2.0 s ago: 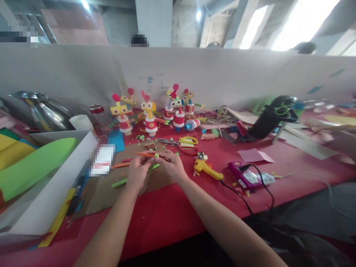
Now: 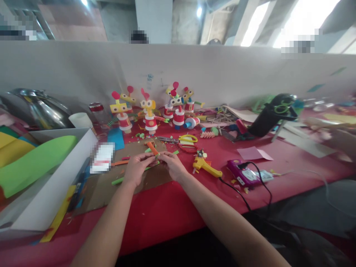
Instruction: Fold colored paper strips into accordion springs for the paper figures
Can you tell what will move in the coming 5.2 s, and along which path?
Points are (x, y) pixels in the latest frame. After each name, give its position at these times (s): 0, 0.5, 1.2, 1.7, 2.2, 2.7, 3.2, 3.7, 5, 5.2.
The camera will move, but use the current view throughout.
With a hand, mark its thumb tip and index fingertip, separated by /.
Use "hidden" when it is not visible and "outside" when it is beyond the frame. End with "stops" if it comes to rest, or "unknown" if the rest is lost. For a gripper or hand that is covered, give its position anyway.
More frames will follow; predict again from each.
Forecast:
right hand: (158, 156)/(157, 157) (158, 155)/(160, 155) (152, 162)/(154, 159) (153, 161)/(154, 158) (156, 155)/(155, 153) stops

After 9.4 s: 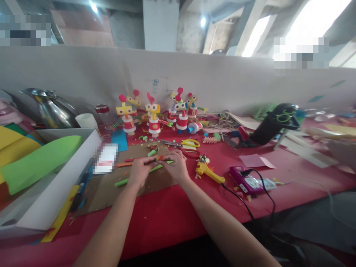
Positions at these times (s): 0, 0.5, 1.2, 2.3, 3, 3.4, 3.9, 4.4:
right hand: (159, 159)/(161, 161) (159, 162)/(160, 159) (159, 161)/(158, 161) (160, 159)/(162, 153) (161, 158)/(159, 155) (160, 159)/(158, 157) (162, 158)/(160, 156) (160, 161)/(158, 159)

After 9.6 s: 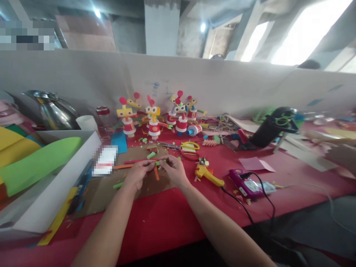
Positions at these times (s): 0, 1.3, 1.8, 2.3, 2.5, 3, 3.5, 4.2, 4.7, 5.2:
left hand: (159, 164)/(158, 163) (156, 163)/(154, 160) (155, 161)/(155, 159) (158, 163)/(156, 158) (158, 163)/(156, 158) (159, 165)/(157, 158) (157, 161)/(157, 158) (158, 163)/(157, 157) stops
right hand: (160, 161)/(159, 161) (161, 165)/(154, 166) (158, 163)/(156, 163) (159, 163)/(158, 162) (159, 163)/(160, 161) (160, 163)/(160, 160) (160, 161)/(159, 159) (158, 164)/(156, 162) stops

